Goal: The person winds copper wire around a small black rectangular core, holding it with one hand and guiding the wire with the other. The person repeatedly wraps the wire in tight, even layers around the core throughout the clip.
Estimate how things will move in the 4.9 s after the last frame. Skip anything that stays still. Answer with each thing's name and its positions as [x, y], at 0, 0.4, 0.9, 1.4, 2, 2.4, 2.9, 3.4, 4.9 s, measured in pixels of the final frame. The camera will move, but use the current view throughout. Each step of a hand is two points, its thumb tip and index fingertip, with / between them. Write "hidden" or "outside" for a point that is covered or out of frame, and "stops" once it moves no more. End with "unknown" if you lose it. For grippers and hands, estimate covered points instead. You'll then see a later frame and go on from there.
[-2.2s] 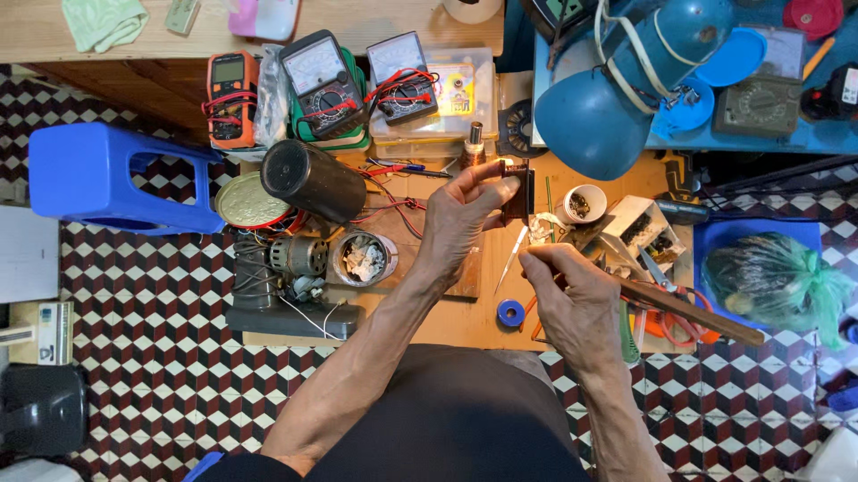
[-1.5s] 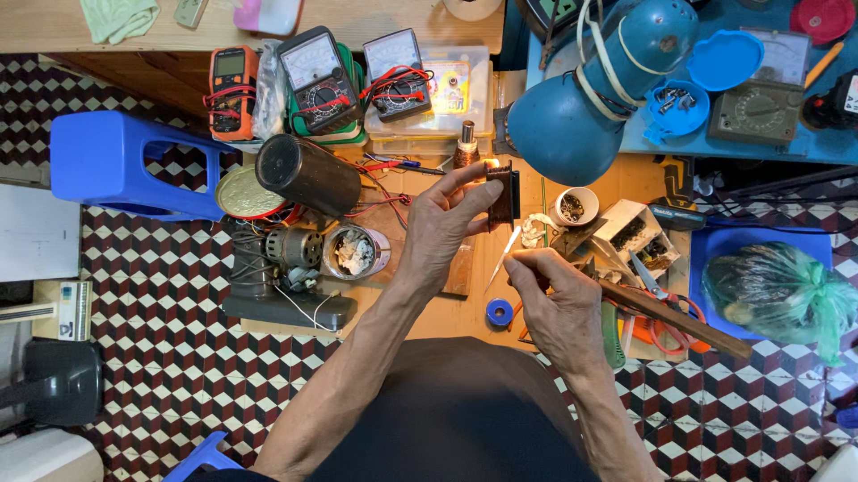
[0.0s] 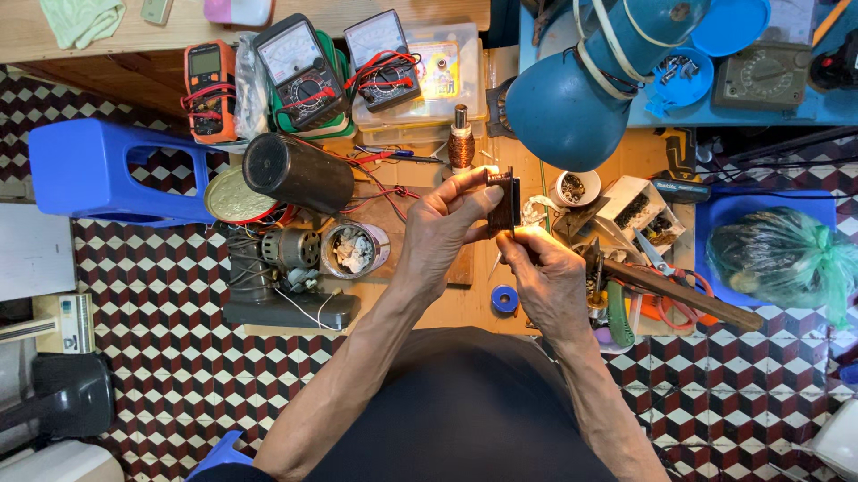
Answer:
small black rectangular coil core: [503, 201] [502, 240] [491, 269] [488, 267] [478, 219] [484, 200] [489, 199] [498, 203] [491, 256]
left hand: [491, 194]/[492, 173] [490, 231]/[498, 211] [482, 264]/[489, 243] [480, 261]/[482, 239] [473, 212]/[469, 189] [471, 191]/[474, 177] [474, 192]/[478, 175] [483, 196]/[489, 175] [480, 252]/[478, 227]
right hand: [504, 243]/[500, 238] [512, 222]/[501, 220] [504, 187]/[503, 183] [502, 196]/[502, 193] [493, 254]/[495, 251] [494, 266]/[493, 259] [497, 263]/[494, 260] [499, 256]/[497, 252] [497, 204]/[497, 198]

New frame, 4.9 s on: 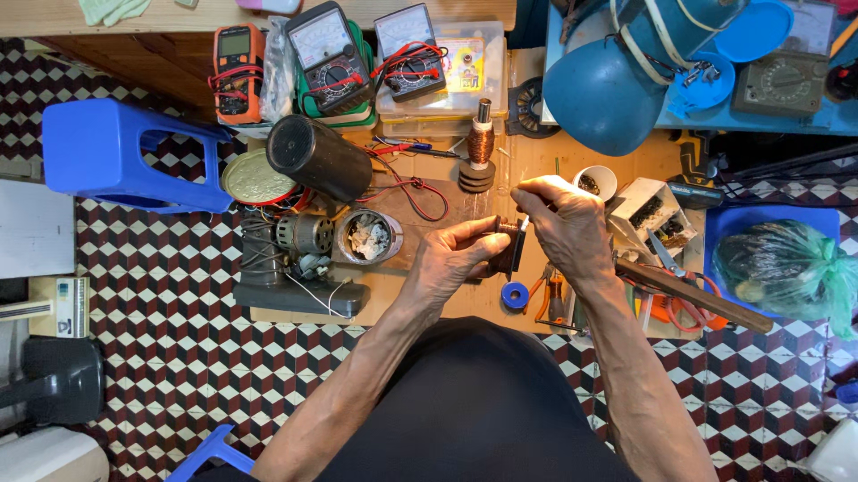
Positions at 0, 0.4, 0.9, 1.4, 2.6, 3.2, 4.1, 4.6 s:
small black rectangular coil core: [508, 248] [505, 246] [497, 231] [503, 190] [506, 193] [515, 222] [501, 239] [502, 239]
thin copper wire with white guide sleeve: [523, 226] [524, 223] [513, 244] [523, 221] [528, 220] [526, 222] stops
left hand: [499, 241]/[495, 220] [497, 242]/[491, 220] [493, 222]/[496, 205] [496, 182]/[492, 167] [495, 189]/[494, 167] [503, 213]/[508, 192] [493, 230]/[496, 212] [494, 232]/[494, 213]
right hand: [519, 195]/[519, 190] [518, 194]/[517, 190] [515, 209]/[516, 204] [511, 254]/[509, 250] [508, 256]/[505, 252] [523, 219]/[511, 213] [514, 189]/[515, 184] [518, 192]/[519, 188]

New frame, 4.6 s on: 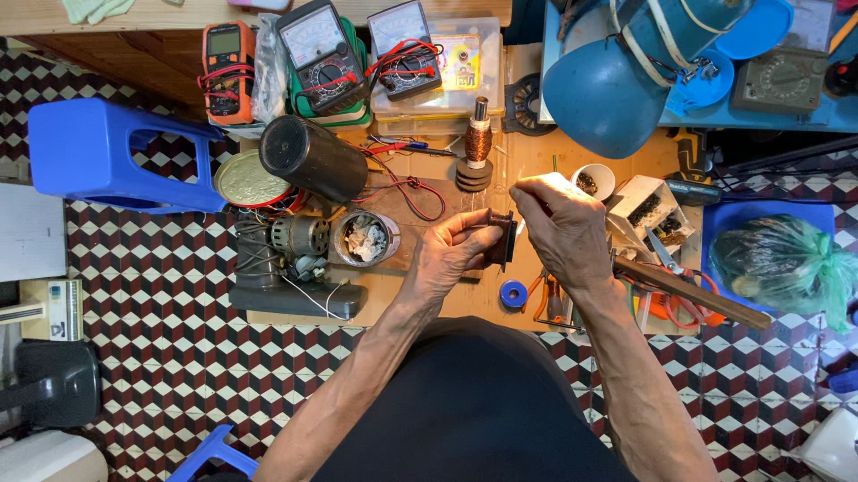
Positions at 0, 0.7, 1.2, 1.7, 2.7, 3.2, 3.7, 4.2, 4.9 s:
small black rectangular coil core: [500, 240] [500, 239] [501, 238] [498, 234] [509, 242] [509, 240] [502, 230] [485, 183] [494, 178]
left hand: [492, 233]/[491, 213] [493, 232]/[495, 216] [495, 232]/[495, 215] [491, 225]/[491, 209] [501, 242]/[503, 213] [500, 240]/[504, 212] [498, 227]/[497, 200] [474, 175]/[477, 157] [482, 172]/[483, 150]
right hand: [516, 193]/[517, 189] [516, 198]/[518, 193] [513, 196]/[516, 193] [516, 210]/[519, 202] [528, 192]/[528, 186] [529, 190]/[529, 184] [516, 210]/[517, 200] [500, 254]/[500, 249] [500, 265]/[497, 265]

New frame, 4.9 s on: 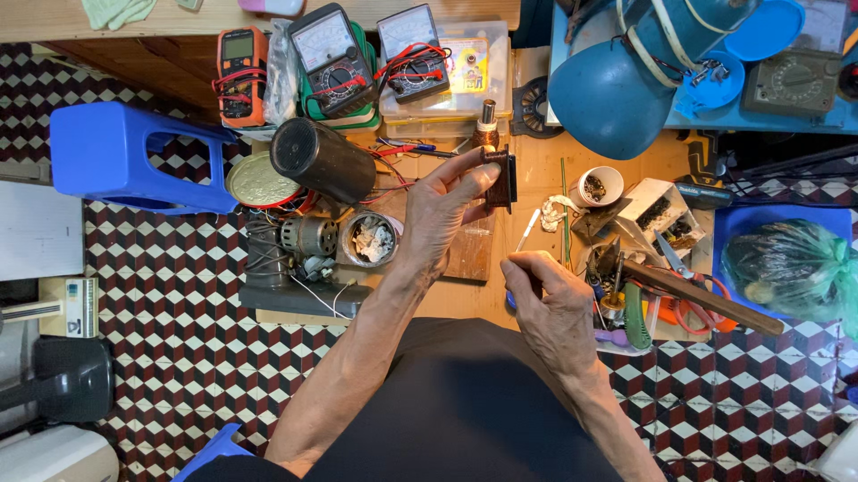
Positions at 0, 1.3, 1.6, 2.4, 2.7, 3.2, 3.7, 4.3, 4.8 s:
small black rectangular coil core: [500, 179] [506, 198] [510, 229] [506, 245] [506, 244] [506, 243] [497, 230] [498, 183] [497, 189]
left hand: [488, 174]/[490, 152] [496, 189]/[494, 170] [499, 221]/[503, 200] [499, 240]/[500, 221] [497, 238]/[499, 221] [499, 238]/[497, 220] [491, 224]/[491, 206] [485, 179]/[487, 151] [486, 184]/[481, 158]
right hand: [506, 267]/[503, 267] [509, 252]/[505, 249] [516, 219]/[506, 214] [514, 190]/[514, 186] [516, 191]/[517, 186] [516, 191]/[518, 186] [507, 222]/[512, 216] [507, 268]/[508, 264] [500, 273]/[499, 271]

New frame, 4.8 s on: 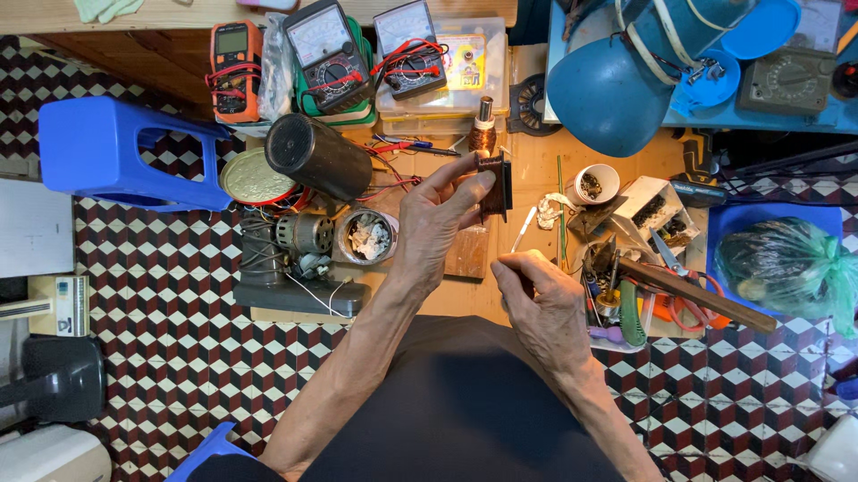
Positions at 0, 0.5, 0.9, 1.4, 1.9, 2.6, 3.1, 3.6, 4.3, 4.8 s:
small black rectangular coil core: [495, 186] [493, 189] [494, 188] [502, 202] [501, 257] [500, 256] [499, 259] [500, 256] [498, 254] [495, 251]
left hand: [483, 181]/[478, 155] [482, 185]/[478, 159] [482, 185]/[477, 160] [490, 196]/[489, 174] [492, 250]/[496, 229] [488, 250]/[492, 228] [487, 252]/[495, 234] [489, 251]/[496, 234] [489, 248]/[490, 228] [486, 245]/[483, 227]
right hand: [497, 270]/[496, 269] [498, 265]/[498, 265] [497, 265]/[499, 264] [501, 252]/[498, 249] [512, 190]/[513, 186] [509, 186]/[507, 183] [508, 190]/[508, 187] [508, 196]/[510, 193] [508, 205]/[510, 201] [506, 210]/[508, 208]

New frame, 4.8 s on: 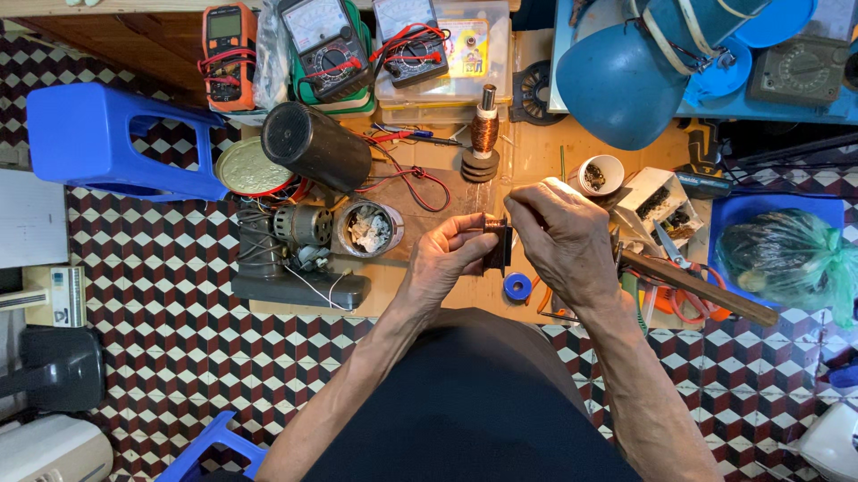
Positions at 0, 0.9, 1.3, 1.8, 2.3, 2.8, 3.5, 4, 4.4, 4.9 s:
small black rectangular coil core: [497, 244] [497, 187] [500, 185] [500, 189] [500, 191] [504, 230] [505, 245] [504, 243] [499, 236] [499, 191]
left hand: [489, 238]/[485, 219] [486, 184]/[484, 160] [486, 182]/[484, 157] [487, 185]/[487, 162] [488, 190]/[486, 168] [492, 223]/[497, 202] [494, 240]/[498, 221] [495, 240]/[497, 218] [488, 231]/[485, 210] [485, 187]/[486, 166]
right hand: [510, 203]/[512, 201] [513, 263]/[511, 259] [509, 269]/[507, 270] [507, 265]/[505, 264] [506, 258]/[504, 256] [507, 208]/[501, 208] [514, 185]/[512, 180] [512, 182]/[513, 178] [510, 200]/[513, 199] [507, 256]/[510, 251]

